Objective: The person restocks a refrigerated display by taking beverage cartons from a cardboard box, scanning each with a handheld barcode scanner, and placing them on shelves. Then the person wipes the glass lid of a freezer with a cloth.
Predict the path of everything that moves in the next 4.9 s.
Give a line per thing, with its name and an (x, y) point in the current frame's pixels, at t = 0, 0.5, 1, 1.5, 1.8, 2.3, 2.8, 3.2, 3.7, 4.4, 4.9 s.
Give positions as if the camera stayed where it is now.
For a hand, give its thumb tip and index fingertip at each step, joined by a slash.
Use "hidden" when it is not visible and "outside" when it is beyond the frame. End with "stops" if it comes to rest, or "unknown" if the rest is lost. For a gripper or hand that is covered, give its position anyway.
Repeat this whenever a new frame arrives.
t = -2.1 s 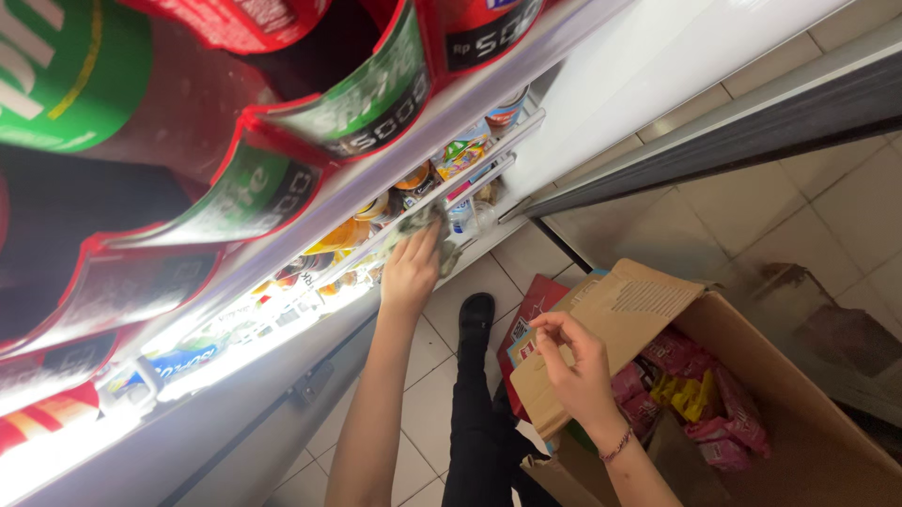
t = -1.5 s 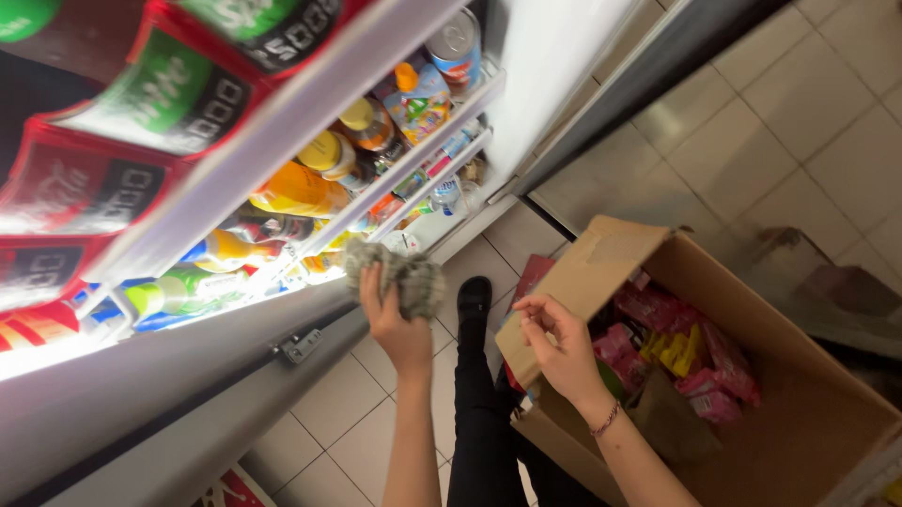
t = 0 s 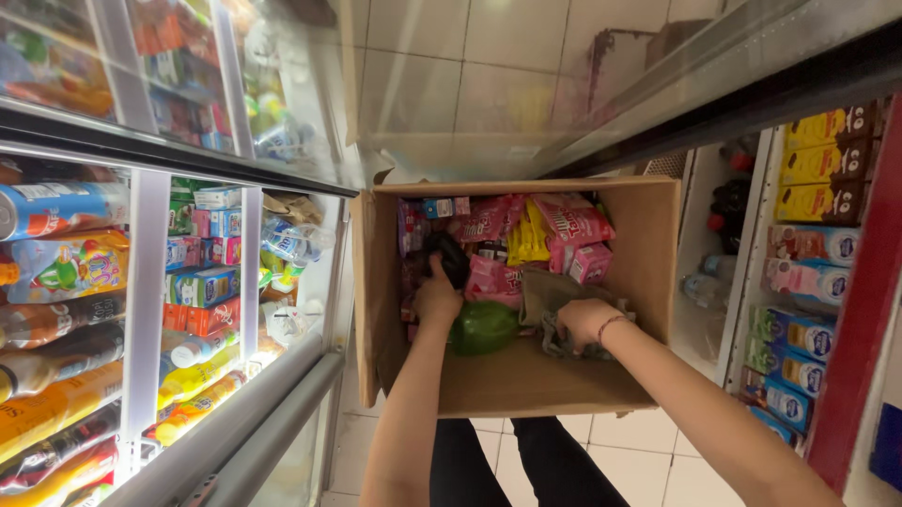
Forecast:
black handheld barcode scanner: (445, 261) (437, 287) (410, 349) (413, 345) (402, 342) (371, 397) outside outside outside hidden hidden
blue and pink milk carton: (445, 207) (445, 207) (445, 207) (435, 219) (432, 217) (447, 329) (501, 400) (581, 474) (561, 506) hidden hidden
left hand: (461, 294)/(433, 252) (448, 310)/(433, 299) (434, 400)/(436, 357) (435, 389)/(435, 356) (426, 384)/(423, 357) (402, 432)/(393, 409) outside outside outside unknown
right hand: (581, 355)/(564, 336) (520, 305)/(511, 285) (479, 244)/(460, 222) (455, 249)/(441, 240) (457, 245)/(438, 238) (471, 313)/(461, 255) (548, 375)/(466, 307) (608, 477)/(578, 319) (580, 497)/(561, 348) unknown

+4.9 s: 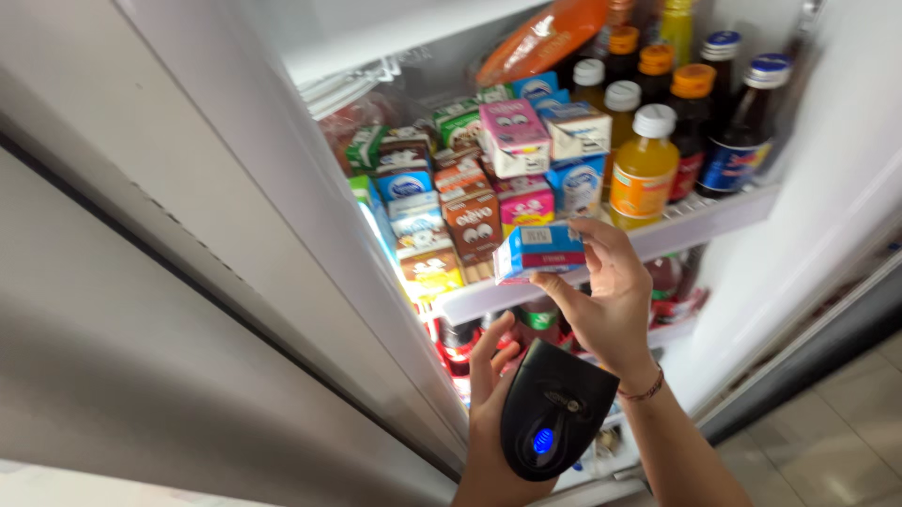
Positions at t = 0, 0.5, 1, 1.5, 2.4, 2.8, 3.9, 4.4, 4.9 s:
black handheld barcode scanner: (555, 410) (526, 381) (511, 413) (629, 506) outside outside outside outside outside
blue and pink milk carton: (541, 253) (496, 237) (485, 241) hidden hidden hidden hidden hidden hidden
left hand: (582, 425)/(553, 362) (542, 390)/(518, 341) (551, 417)/(512, 360) outside outside outside outside outside outside
right hand: (534, 278)/(567, 224) (498, 255)/(508, 197) (489, 263)/(501, 206) (732, 488)/(746, 474) outside outside outside outside outside

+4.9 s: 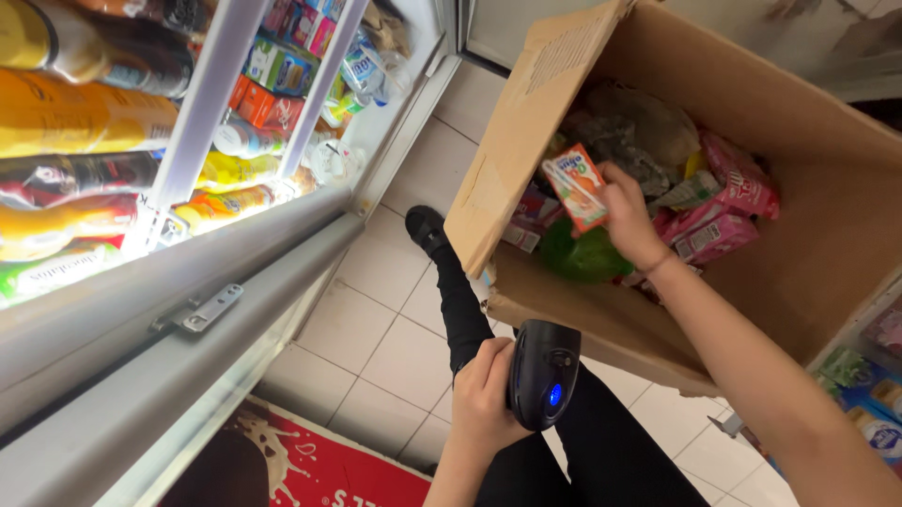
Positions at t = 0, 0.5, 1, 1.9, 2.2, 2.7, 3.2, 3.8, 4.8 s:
black handheld barcode scanner: (544, 373) (572, 375) (618, 404) (593, 434) outside hidden hidden hidden (465, 299)
orange drink carton: (576, 187) (644, 202) (685, 231) (728, 266) outside hidden hidden hidden hidden
left hand: (547, 387)/(520, 343) (574, 404)/(559, 348) (628, 431)/(603, 352) (650, 481)/(617, 358) outside unknown
right hand: (597, 187)/(580, 184) (667, 193)/(611, 175) (679, 264)/(663, 184) (694, 300)/(680, 225) (877, 377)/(761, 239) unknown

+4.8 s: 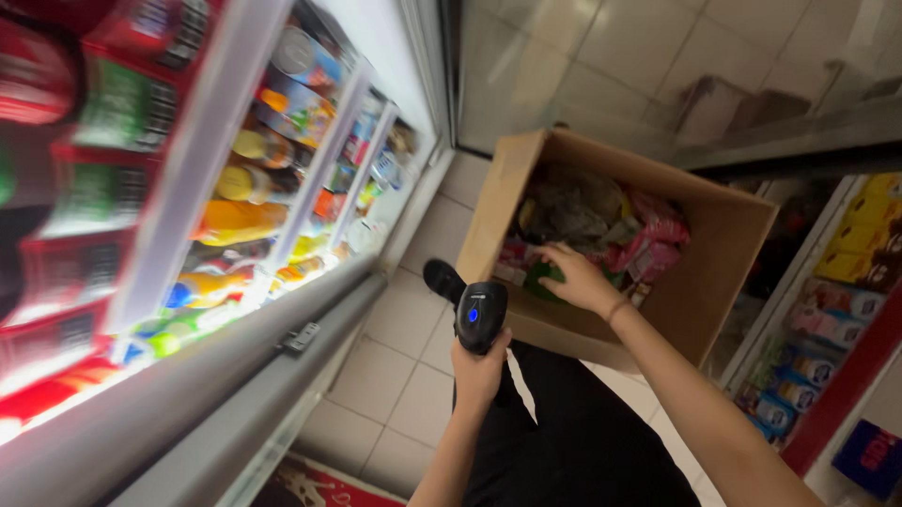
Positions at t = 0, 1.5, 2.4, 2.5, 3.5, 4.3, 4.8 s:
black handheld barcode scanner: (479, 317) (497, 344) (567, 397) (617, 449) (419, 446) outside outside
pink Clevo milk carton: hidden (590, 259) (715, 274) (734, 300) (452, 152) hidden hidden
left hand: (507, 333)/(499, 340) (529, 362)/(521, 362) (606, 433)/(582, 391) (654, 486)/(619, 409) (504, 476)/(445, 400) outside outside
right hand: (541, 282)/(534, 250) (620, 245)/(595, 221) (771, 302)/(710, 213) (799, 338)/(727, 221) (449, 160)/(419, 64) unknown

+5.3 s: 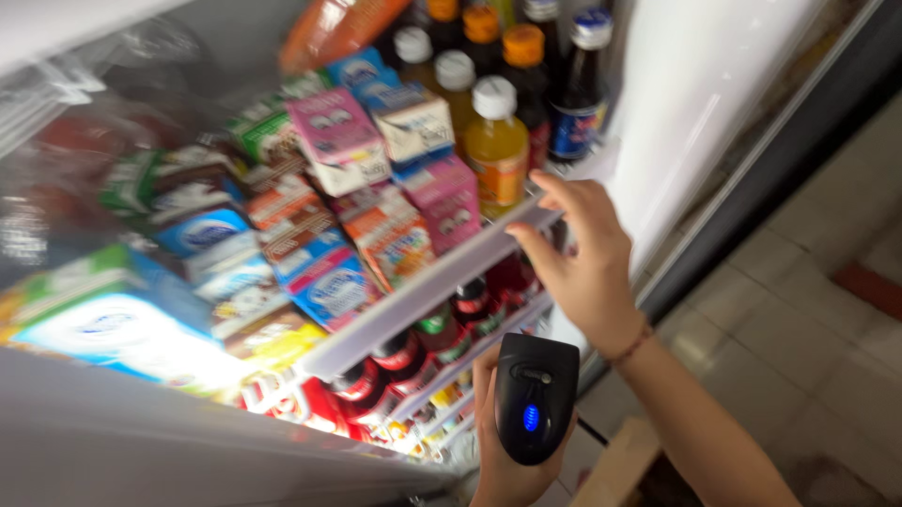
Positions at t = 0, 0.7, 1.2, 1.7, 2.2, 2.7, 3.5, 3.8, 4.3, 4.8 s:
black handheld barcode scanner: (536, 397) outside outside outside outside outside outside outside outside outside
green spray bottle: outside outside outside outside (648, 502) stops
left hand: (565, 411)/(539, 361) outside outside outside outside outside outside outside outside outside
right hand: (514, 225)/(540, 174) outside outside outside outside outside outside outside outside outside

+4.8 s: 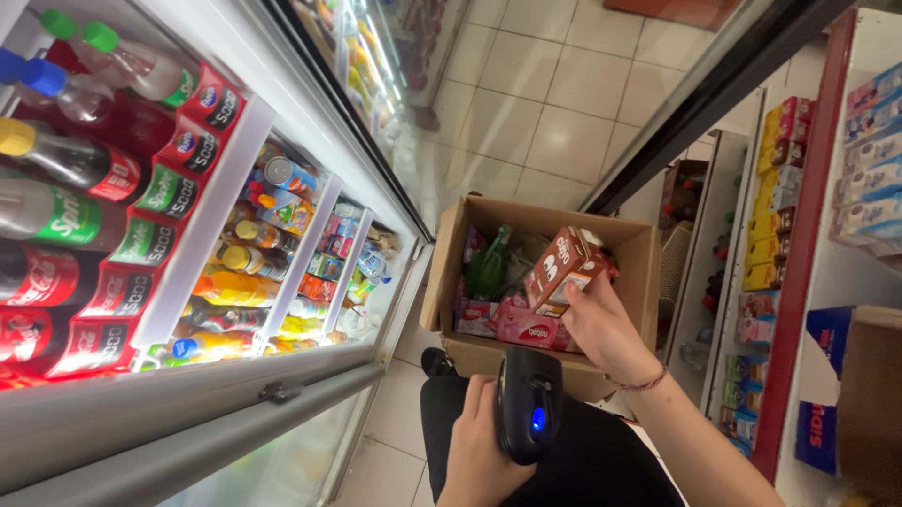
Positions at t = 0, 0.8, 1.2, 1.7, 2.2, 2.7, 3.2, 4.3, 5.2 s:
black handheld barcode scanner: (528, 404) (478, 399) (473, 396) (394, 352) (176, 278) outside outside outside outside
brown Clevo milk carton: (567, 272) (510, 259) (524, 248) (455, 207) (177, 138) outside outside outside outside
left hand: (533, 437)/(511, 380) (504, 426)/(482, 388) (506, 424)/(472, 361) (427, 381)/(407, 337) (210, 290)/(146, 223) outside outside outside (37, 196)/outside
right hand: (570, 281)/(558, 248) (540, 248)/(498, 249) (537, 227)/(503, 222) (485, 196)/(444, 192) (215, 182)/(189, 132) outside outside outside outside

